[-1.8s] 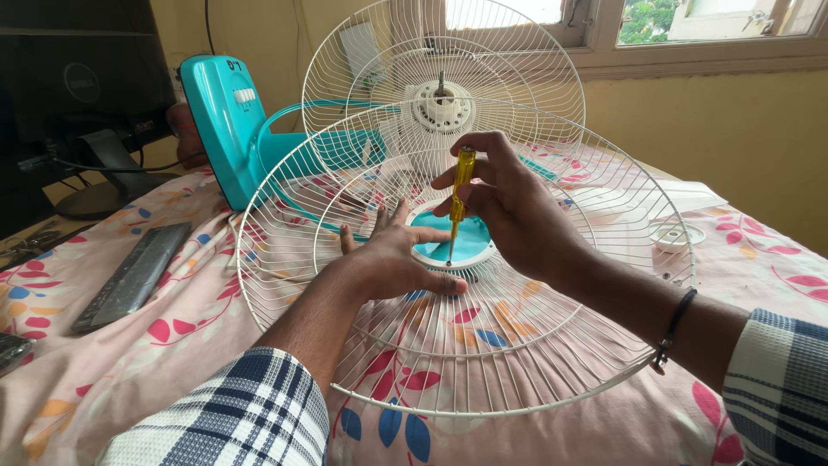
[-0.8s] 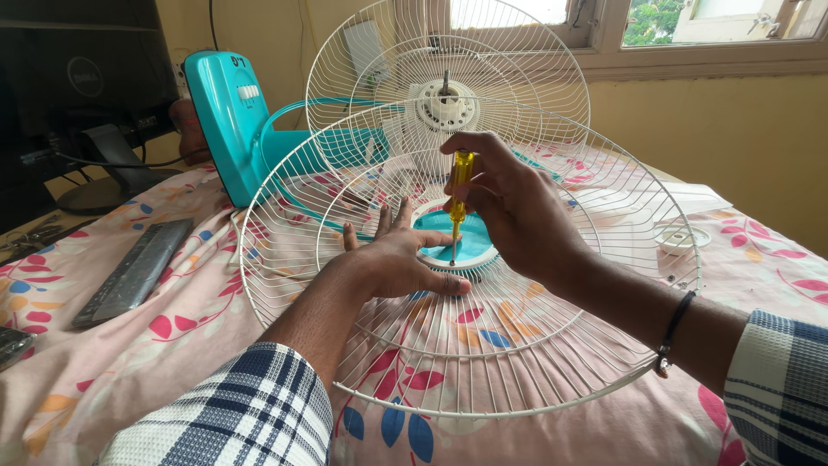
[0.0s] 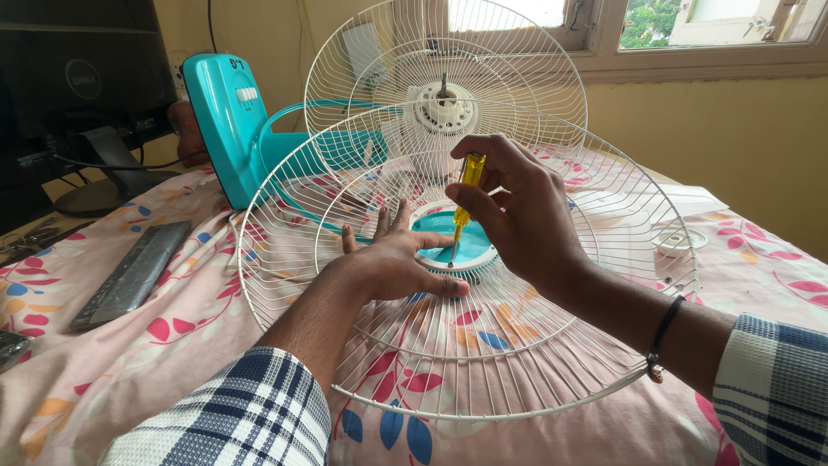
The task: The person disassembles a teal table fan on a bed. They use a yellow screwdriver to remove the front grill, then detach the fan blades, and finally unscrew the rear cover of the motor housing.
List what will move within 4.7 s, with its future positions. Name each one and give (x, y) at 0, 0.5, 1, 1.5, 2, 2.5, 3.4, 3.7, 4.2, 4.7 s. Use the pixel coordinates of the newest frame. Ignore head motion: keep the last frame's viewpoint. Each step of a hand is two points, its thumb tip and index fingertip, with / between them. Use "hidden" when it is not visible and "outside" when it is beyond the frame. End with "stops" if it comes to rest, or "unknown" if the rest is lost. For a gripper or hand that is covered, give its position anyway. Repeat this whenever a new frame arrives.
right hand: (450, 187)/(459, 156) (463, 184)/(454, 137) (468, 186)/(446, 145) (450, 197)/(461, 150) (466, 191)/(466, 144) (450, 199)/(476, 151) (451, 202)/(472, 154) (466, 198)/(462, 138) (467, 197)/(463, 137) (453, 200)/(468, 147)

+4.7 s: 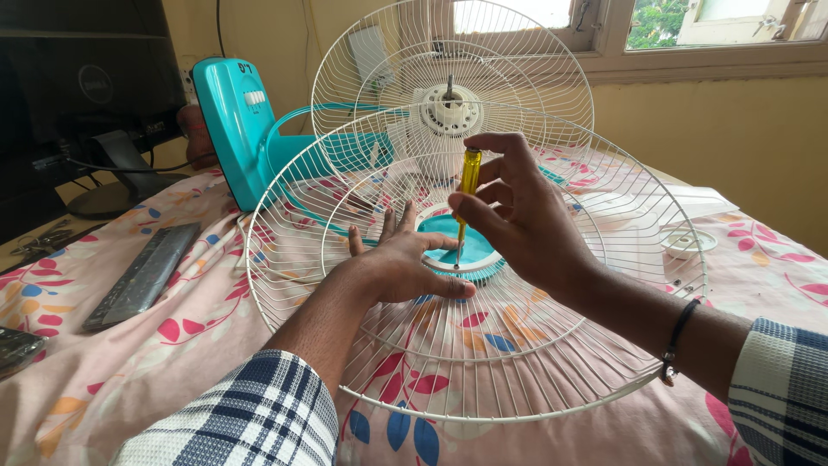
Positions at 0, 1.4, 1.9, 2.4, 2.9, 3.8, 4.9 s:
yellow screwdriver: (467, 198) (490, 207) (568, 171) (561, 227) (565, 272) (512, 312) (512, 312)
small metal screw: (457, 267) (457, 267) (457, 267) (457, 267) (457, 267) hidden (491, 247)
right hand: (458, 203)/(473, 150) (484, 198)/(487, 152) (573, 149)/(576, 148) (556, 243)/(562, 224) (526, 252)/(550, 239) (454, 265)/(459, 265) (492, 247)/(496, 253)

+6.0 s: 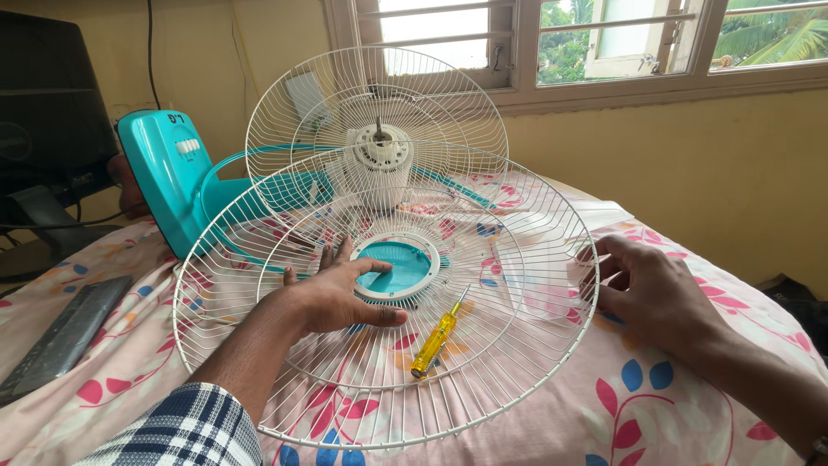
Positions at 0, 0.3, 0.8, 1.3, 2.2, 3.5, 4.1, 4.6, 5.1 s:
yellow screwdriver: (440, 334) (440, 334) (440, 334) (440, 334) (453, 318) (612, 268) (502, 248) (464, 250) (586, 200)
white wire front grill: (392, 278) (393, 277) (395, 278) (397, 280) (391, 280) (359, 269) (296, 266) (295, 271) (246, 290)
round teal grill cap: (395, 267) (395, 267) (395, 267) (395, 267) (395, 267) (395, 267) (395, 267) (399, 270) (502, 181)
left hand: (404, 321)/(387, 269) (405, 319)/(388, 269) (408, 319)/(392, 264) (407, 321)/(378, 258) (238, 312)/(174, 301) (144, 343)/(167, 349) (40, 382)/(82, 379) (33, 389)/(91, 382) outside
right hand: (588, 287)/(587, 260) (591, 290)/(586, 262) (597, 235)/(593, 223) (448, 350)/(406, 334) (453, 334)/(455, 305) (588, 249)/(573, 260) (485, 256)/(472, 260) (455, 259)/(462, 268) (559, 193)/(569, 200)

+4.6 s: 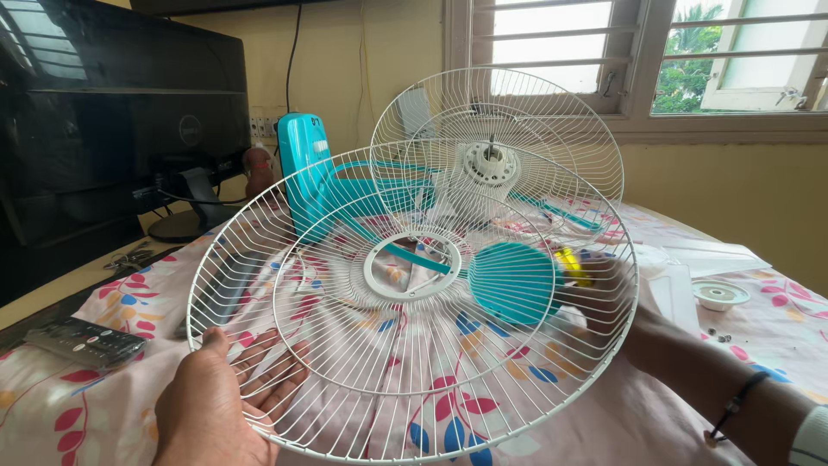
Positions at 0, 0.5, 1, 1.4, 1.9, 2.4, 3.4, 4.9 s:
yellow screwdriver: (576, 272) (744, 237) (483, 246) (431, 265) (543, 200) (611, 244) (626, 282) outside
white wire front grill: (413, 268) (367, 279) (339, 292) (330, 293) (339, 282) (353, 273) (376, 259) (584, 191)
round teal grill cap: (516, 282) (664, 207) (417, 287) (393, 376) (399, 382) (416, 367) (462, 333) (665, 273)
left hand: (212, 333)/(246, 336) (153, 363)/(176, 359) (112, 386)/(147, 383) (115, 404)/(143, 399) (205, 388)/(168, 371) (225, 393)/(196, 373) (277, 375)/(250, 374) (421, 225)/(424, 242)
right hand: (561, 280)/(567, 290) (705, 225)/(717, 235) (461, 265)/(475, 247) (415, 293)/(424, 276) (515, 211)/(516, 216) (581, 242)/(584, 248) (604, 215)/(582, 258) (826, 251)/outside

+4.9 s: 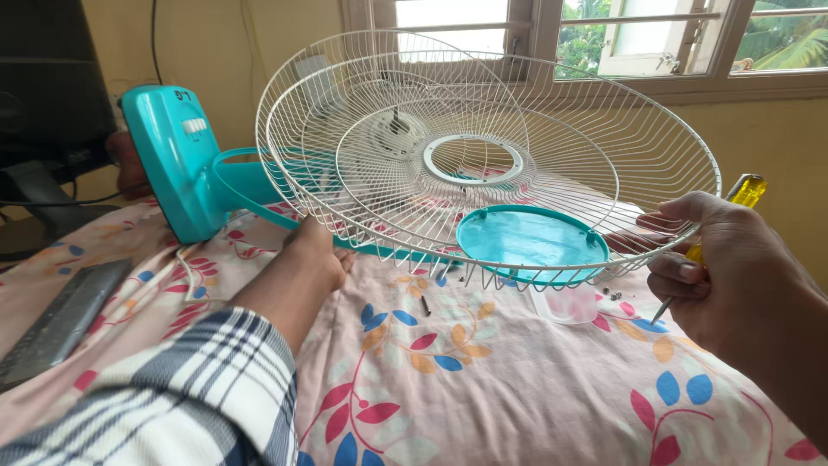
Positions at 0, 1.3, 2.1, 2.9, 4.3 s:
yellow screwdriver: (709, 239) (795, 244) (762, 248) (674, 204) (621, 187)
white wire front grill: (476, 166) (610, 132) (622, 140) (583, 172) (557, 185)
round teal grill cap: (532, 243) (626, 177) (652, 190) (585, 206) (479, 191)
teal table fan body: (326, 171) (310, 177) (308, 184) (309, 180) (300, 183)
left hand: (323, 211)/(331, 228) (258, 241)/(267, 234) (268, 247)/(281, 236) (265, 249)/(281, 233) (285, 266)/(299, 250)
right hand: (671, 209)/(673, 219) (791, 181)/(793, 219) (769, 196)/(768, 221) (655, 191)/(662, 206) (594, 160)/(573, 204)

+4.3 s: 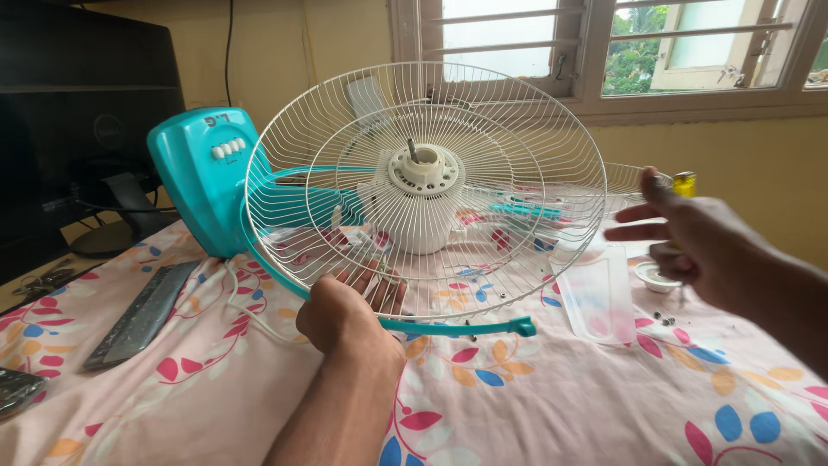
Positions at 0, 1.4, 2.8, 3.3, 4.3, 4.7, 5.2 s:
yellow screwdriver: (683, 207) (645, 249) (691, 230) (691, 226) (758, 220) (771, 205) (793, 180)
white wire front grill: (615, 205) (615, 205) (615, 205) (615, 205) (675, 180) (740, 135) (641, 103)
round teal grill cap: (528, 210) (528, 210) (528, 210) (528, 210) (636, 199) (709, 161) (621, 141)
teal table fan body: (356, 201) (370, 209) (389, 213) (398, 214) (400, 216) (405, 214) (402, 206)
left hand: (336, 279)/(349, 263) (263, 250)/(277, 252) (199, 224)/(162, 234) (235, 225)/(165, 237) (235, 222)/(192, 240) (251, 225)/(203, 243) (286, 216)/(245, 237)
right hand: (653, 178)/(627, 223) (612, 235)/(610, 239) (649, 221)/(646, 249) (669, 183)/(663, 207) (724, 192)/(725, 204) (749, 183)/(754, 194) (736, 168)/(747, 183)

